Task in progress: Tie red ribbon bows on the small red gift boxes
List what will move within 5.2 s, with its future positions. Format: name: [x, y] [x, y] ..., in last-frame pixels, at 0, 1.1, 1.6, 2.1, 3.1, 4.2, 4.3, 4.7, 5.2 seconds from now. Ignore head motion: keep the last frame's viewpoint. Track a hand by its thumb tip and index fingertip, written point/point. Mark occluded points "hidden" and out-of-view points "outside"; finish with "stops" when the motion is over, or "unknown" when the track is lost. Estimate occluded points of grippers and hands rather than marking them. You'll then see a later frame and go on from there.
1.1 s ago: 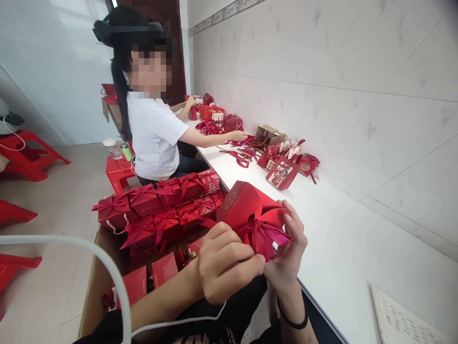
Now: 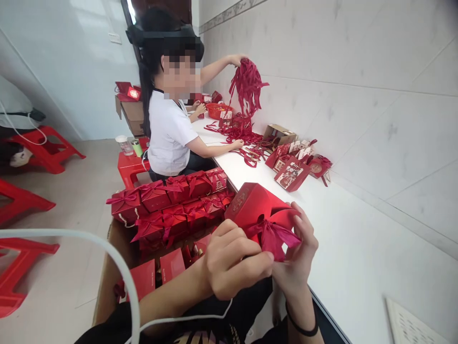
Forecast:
small red gift box with ribbon bow: [261, 218] [218, 192] [223, 189] hidden hidden hidden hidden hidden hidden
left hand: [268, 253]/[269, 255] [209, 185]/[217, 192] [226, 195]/[225, 179] [264, 194]/[266, 184] outside outside outside outside outside

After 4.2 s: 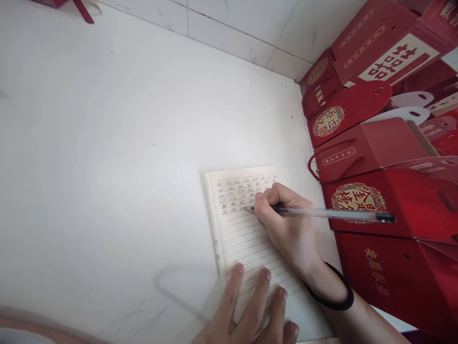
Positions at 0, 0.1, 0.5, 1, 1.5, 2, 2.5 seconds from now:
clear pen with black grip: [322, 213] [321, 214] [323, 214] [325, 218] [326, 197] [250, 194] [217, 200]
left hand: [282, 329]/[294, 316] [280, 328]/[296, 318] [276, 326]/[296, 319] [274, 325]/[295, 319] [269, 322]/[289, 316] outside/[288, 303] unknown
right hand: [257, 196]/[273, 217] [258, 197]/[273, 217] [258, 197]/[275, 218] [258, 196]/[275, 215] [291, 164]/[281, 180] [252, 177]/[250, 182] [224, 191]/[234, 185]

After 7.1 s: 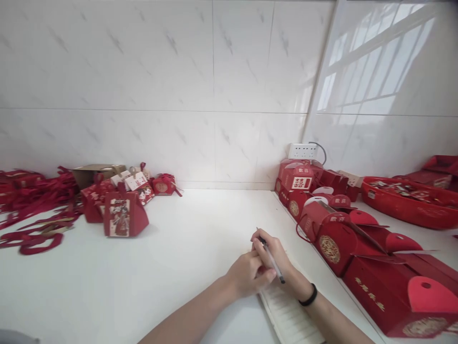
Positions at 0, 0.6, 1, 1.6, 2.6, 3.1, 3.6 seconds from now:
clear pen with black grip: [271, 258] [273, 264] [274, 267] [287, 231] [273, 225] stops
left hand: [272, 273]/[268, 278] [275, 280]/[263, 282] [277, 283]/[262, 287] [264, 268]/[254, 283] [254, 257]/[244, 272] stops
right hand: [253, 241]/[253, 246] [252, 246]/[255, 254] [252, 249]/[256, 257] [270, 221]/[276, 223] [265, 227]/[261, 226] stops

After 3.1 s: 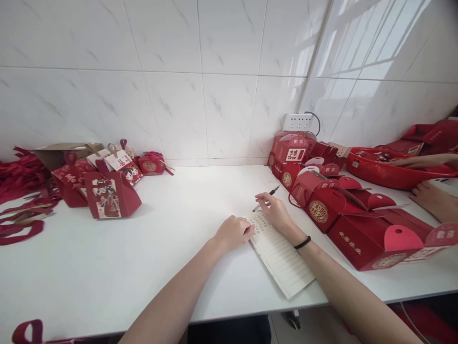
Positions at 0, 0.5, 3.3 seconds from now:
right hand: [261, 200]/[255, 200] [261, 200]/[255, 199] [257, 209]/[254, 209]

